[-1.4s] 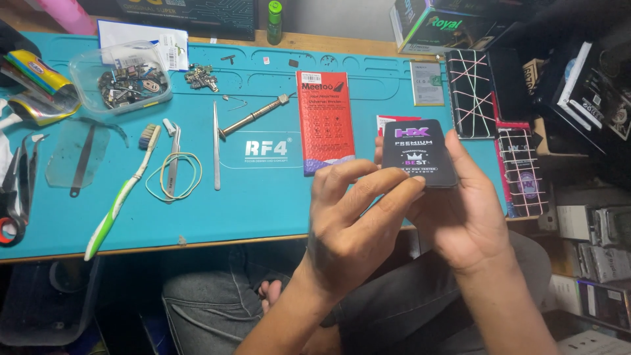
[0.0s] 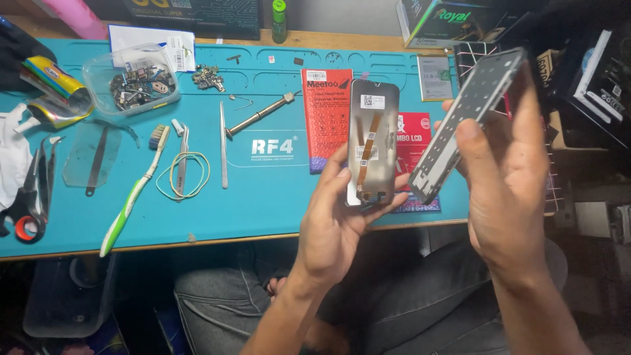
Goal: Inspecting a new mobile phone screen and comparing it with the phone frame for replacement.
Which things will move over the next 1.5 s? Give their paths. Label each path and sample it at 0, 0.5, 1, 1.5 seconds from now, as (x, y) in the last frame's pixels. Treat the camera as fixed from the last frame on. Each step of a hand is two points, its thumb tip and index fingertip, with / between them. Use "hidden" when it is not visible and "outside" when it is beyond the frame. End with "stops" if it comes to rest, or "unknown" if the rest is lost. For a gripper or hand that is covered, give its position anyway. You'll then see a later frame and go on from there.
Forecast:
replacement phone screen: (373, 144) (339, 115) stops
black phone frame: (467, 123) (490, 143) (548, 132) (490, 131)
left hand: (348, 171)/(363, 142) (329, 134)/(329, 121) (378, 145)/(377, 138) (369, 179)/(370, 180)
right hand: (466, 122)/(509, 57) (546, 126)/(485, 102) (612, 143)/(553, 73) (549, 141)/(488, 88)

